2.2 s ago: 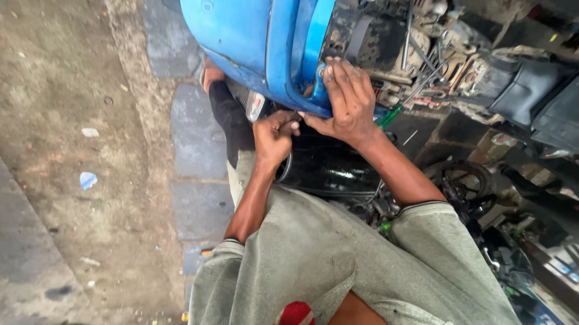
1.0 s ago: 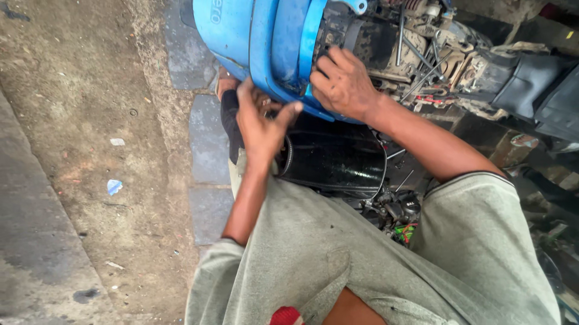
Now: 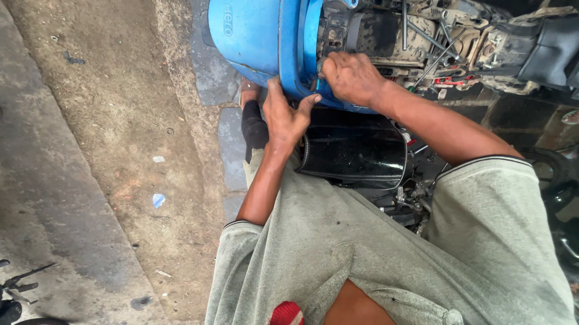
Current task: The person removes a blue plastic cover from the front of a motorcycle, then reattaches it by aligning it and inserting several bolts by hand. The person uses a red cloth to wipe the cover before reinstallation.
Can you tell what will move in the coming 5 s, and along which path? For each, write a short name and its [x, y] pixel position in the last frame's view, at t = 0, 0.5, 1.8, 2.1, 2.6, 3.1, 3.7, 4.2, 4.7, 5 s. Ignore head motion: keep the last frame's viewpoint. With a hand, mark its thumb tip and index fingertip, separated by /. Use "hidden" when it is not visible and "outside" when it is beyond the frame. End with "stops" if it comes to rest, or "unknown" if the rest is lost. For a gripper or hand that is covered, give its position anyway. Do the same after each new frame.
blue motorcycle grab rail: [289, 25] [293, 21] [288, 22] [285, 27] [270, 23] [239, 9] [258, 13] [275, 14] [274, 16] [271, 15]
left hand: [318, 94]/[288, 77] [318, 95]/[291, 75] [317, 102]/[293, 86] [316, 105]/[292, 89] [308, 107]/[283, 93] [298, 100]/[269, 78] [306, 90]/[278, 77] [314, 92]/[284, 76] [313, 96]/[286, 82] [310, 95]/[284, 81]
right hand: [328, 76]/[331, 70] [332, 75]/[333, 66] [326, 84]/[333, 74] [328, 86]/[331, 74] [313, 88]/[326, 83] [305, 79]/[311, 67] [315, 73]/[319, 62] [329, 73]/[328, 58] [316, 78]/[324, 65] [314, 76]/[325, 70]

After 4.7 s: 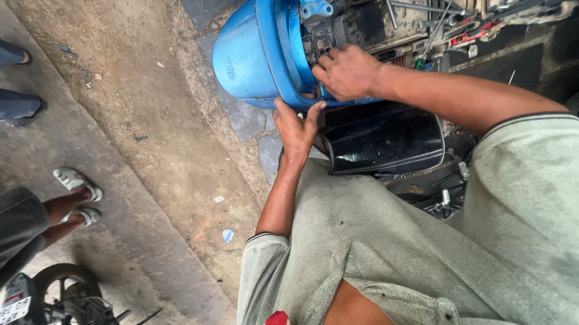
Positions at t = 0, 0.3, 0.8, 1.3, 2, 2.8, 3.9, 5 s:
blue motorcycle grab rail: [271, 47] [267, 47] [266, 44] [266, 42] [270, 41] [272, 57] [268, 64] [261, 72]
left hand: [324, 102]/[296, 98] [320, 102]/[294, 98] [320, 101]/[293, 97] [319, 97]/[290, 93] [319, 97]/[290, 95] [325, 111]/[329, 115] [300, 107]/[286, 97] [294, 112]/[305, 146]
right hand: [323, 85]/[327, 71] [321, 84]/[329, 75] [323, 82]/[328, 72] [323, 80]/[327, 69] [325, 74]/[327, 63] [326, 85]/[338, 76] [324, 93]/[321, 82] [325, 107]/[324, 98]

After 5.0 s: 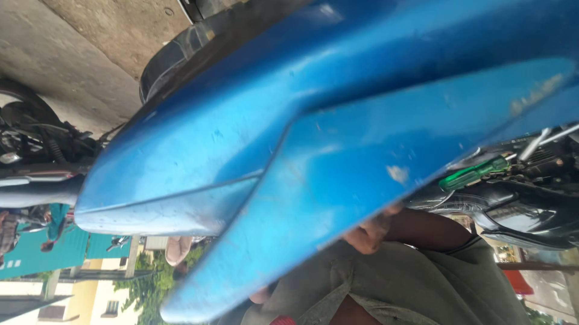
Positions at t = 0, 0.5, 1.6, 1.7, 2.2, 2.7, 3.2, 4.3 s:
blue motorcycle grab rail: [204, 284] [182, 222] [243, 68] [244, 60] [265, 13] outside outside [322, 26]
metal bolt with washer: hidden [298, 178] [322, 177] [324, 174] hidden hidden hidden hidden
left hand: [257, 288]/[266, 280] [244, 255]/[256, 252] [281, 178]/[280, 171] [282, 174]/[280, 168] [293, 150]/[290, 144] [304, 153]/[304, 141] [318, 135]/[313, 125] [308, 168]/[305, 152]
right hand: [316, 201]/[320, 197] [302, 181]/[305, 177] [332, 165]/[332, 168] [334, 161]/[334, 165] [351, 134]/[351, 131] [379, 103]/[379, 83] [373, 73]/[400, 56] [376, 108]/[397, 91]

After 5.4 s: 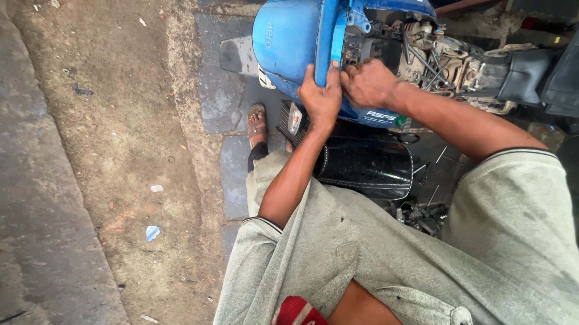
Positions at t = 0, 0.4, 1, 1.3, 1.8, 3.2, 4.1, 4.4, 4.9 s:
blue motorcycle grab rail: [325, 36] [324, 30] [327, 36] [329, 36] [322, 41] [291, 31] [286, 49] [294, 46] [308, 32]
left hand: [334, 64]/[328, 70] [331, 61]/[325, 67] [334, 60]/[329, 68] [337, 60]/[332, 69] [335, 59]/[331, 63] [297, 59]/[292, 62] [310, 88]/[305, 99] [317, 86]/[313, 94] [325, 71]/[324, 81]
right hand: [344, 87]/[351, 78] [343, 87]/[349, 78] [345, 87]/[355, 80] [347, 85]/[355, 81] [359, 77]/[360, 83] [473, 88]/[479, 86] [358, 94]/[357, 84] [354, 93]/[353, 83] [354, 82]/[355, 76]

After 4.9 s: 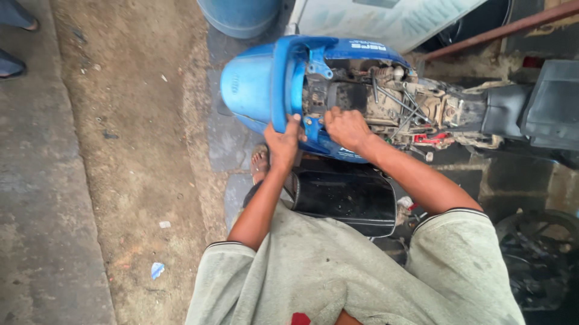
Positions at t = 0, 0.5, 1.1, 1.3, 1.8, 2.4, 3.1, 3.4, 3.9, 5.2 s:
blue motorcycle grab rail: [279, 83] [286, 79] [287, 82] [289, 82] [289, 82] [284, 91] stops
right hand: [332, 124]/[333, 119] [329, 114]/[338, 118] [333, 121]/[338, 114] [330, 115]/[338, 121] [336, 120]/[340, 115] [334, 124]/[338, 124] [329, 126]/[336, 127] [330, 129]/[337, 124] [327, 122]/[336, 128] [308, 133]/[320, 126]

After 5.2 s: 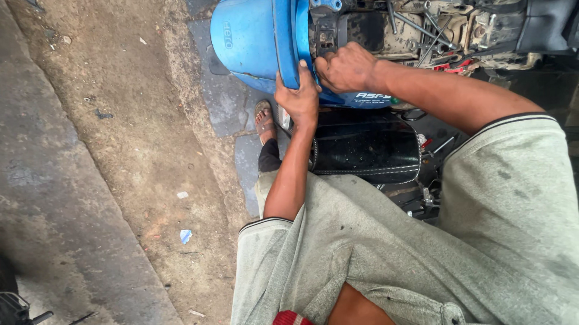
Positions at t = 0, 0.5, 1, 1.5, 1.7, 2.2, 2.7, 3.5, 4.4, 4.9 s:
metal bolt with washer: hidden hidden hidden hidden hidden hidden hidden hidden [318, 67] [351, 77]
left hand: [303, 61]/[302, 70] [303, 60]/[302, 68] [304, 61]/[304, 69] [304, 61]/[304, 69] [304, 62]/[304, 70] [302, 58]/[302, 66] [303, 60]/[303, 68] [304, 58]/[303, 65] [303, 64]/[302, 70] [296, 79]/[277, 72]
right hand: [319, 78]/[331, 67] [323, 75]/[328, 64] [324, 79]/[330, 65] [327, 78]/[330, 64] [322, 79]/[335, 66] [320, 76]/[331, 67] [325, 74]/[329, 61] [325, 74]/[327, 60] [320, 74]/[327, 65] [343, 90]/[343, 83]

